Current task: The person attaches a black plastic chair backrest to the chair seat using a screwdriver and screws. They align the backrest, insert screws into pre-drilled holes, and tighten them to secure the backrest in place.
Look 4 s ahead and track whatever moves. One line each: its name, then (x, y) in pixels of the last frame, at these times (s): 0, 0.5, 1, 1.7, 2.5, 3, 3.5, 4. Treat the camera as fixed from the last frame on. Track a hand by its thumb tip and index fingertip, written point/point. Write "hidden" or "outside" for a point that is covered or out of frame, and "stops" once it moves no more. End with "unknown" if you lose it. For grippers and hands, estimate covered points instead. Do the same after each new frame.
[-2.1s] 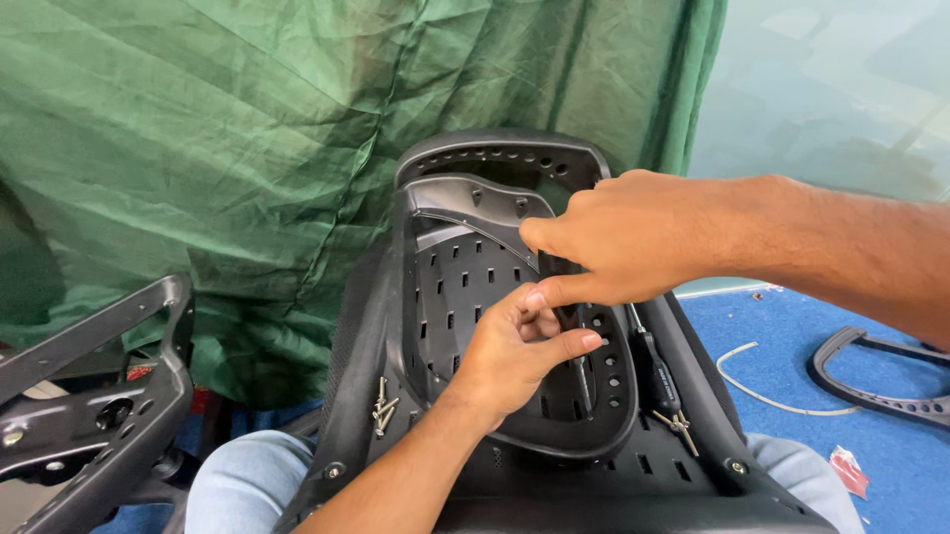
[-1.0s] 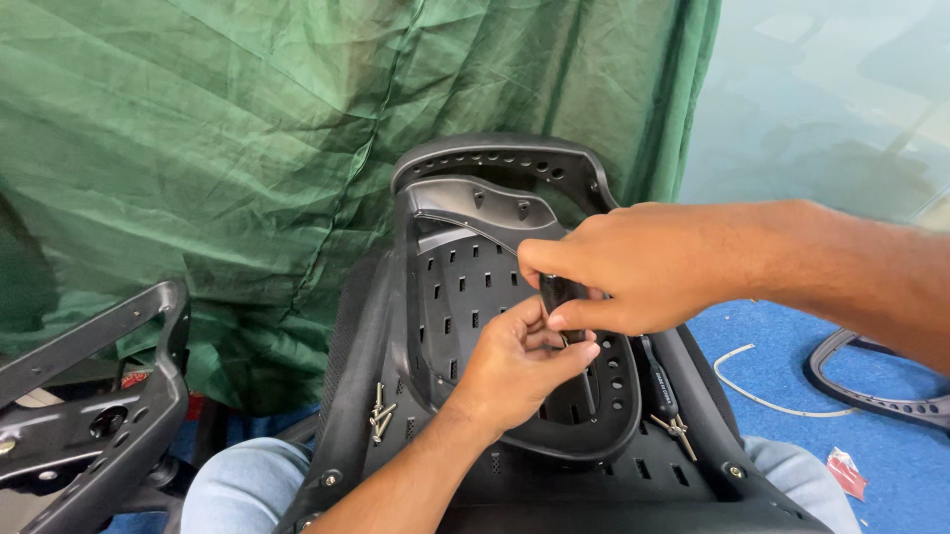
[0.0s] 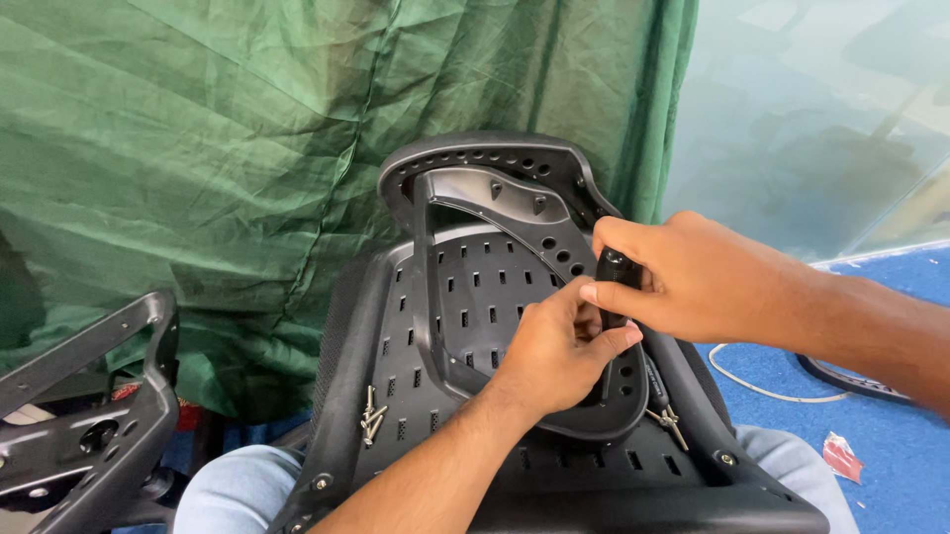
left hand: (635, 333)/(613, 321) (630, 330)/(630, 302) (643, 340)/(606, 331) (633, 342)/(623, 315) (619, 347)/(611, 340) (636, 339)/(619, 325) (638, 336)/(644, 328) (637, 343)/(612, 324)
right hand: (582, 298)/(599, 265) (595, 303)/(586, 271) (592, 295)/(620, 247) (604, 303)/(626, 261) (612, 312)/(598, 277) (591, 301)/(621, 263) (640, 318)/(609, 284) (623, 310)/(626, 285)

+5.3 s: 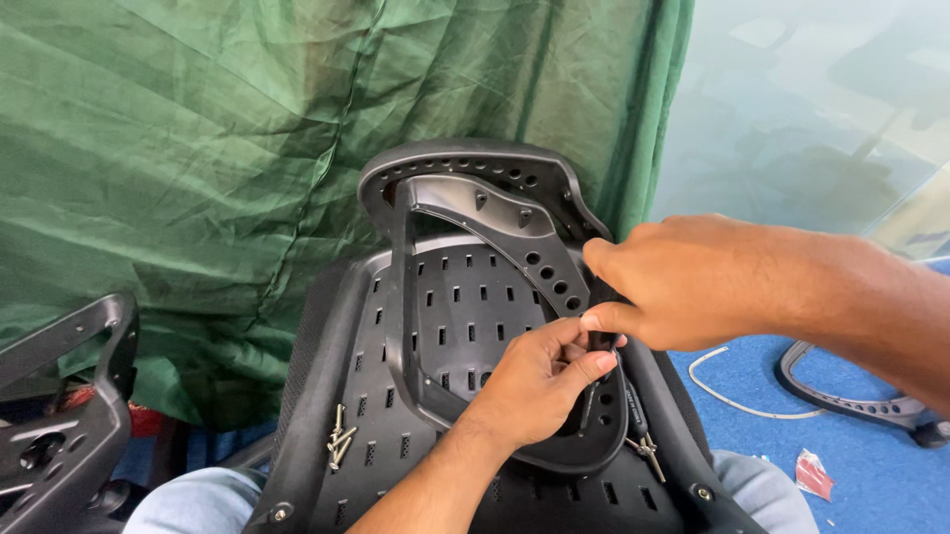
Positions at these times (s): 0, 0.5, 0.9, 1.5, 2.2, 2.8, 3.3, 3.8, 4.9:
left hand: (611, 359)/(602, 362) (593, 343)/(605, 329) (609, 353)/(591, 344) (607, 361)/(597, 330) (619, 366)/(596, 343) (617, 355)/(616, 342) (625, 373)/(603, 356) (611, 366)/(611, 344) (619, 377)/(588, 360)
right hand: (590, 324)/(622, 280) (601, 320)/(583, 288) (593, 326)/(611, 285) (570, 305)/(627, 282) (588, 326)/(584, 280) (589, 326)/(602, 275) (596, 346)/(588, 303) (568, 334)/(613, 288) (560, 338)/(591, 306)

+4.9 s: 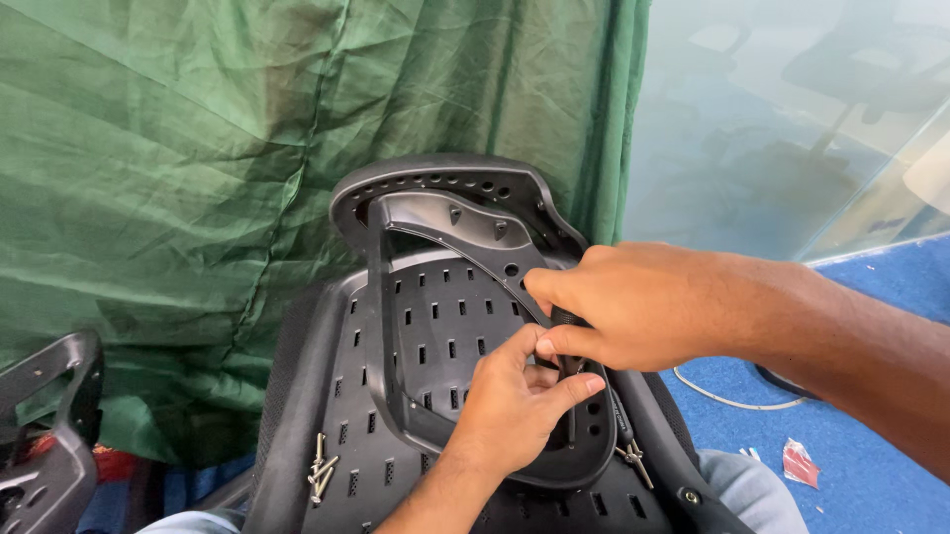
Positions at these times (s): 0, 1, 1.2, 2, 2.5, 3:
left hand: (598, 384)/(567, 369) (594, 375)/(571, 360) (590, 370)/(567, 358) (600, 376)/(580, 362) (584, 364)/(582, 362) (595, 378)/(565, 360)
right hand: (538, 351)/(566, 317) (545, 335)/(582, 299) (544, 330)/(589, 292) (562, 345)/(571, 301) (557, 343)/(561, 300) (551, 344)/(551, 306)

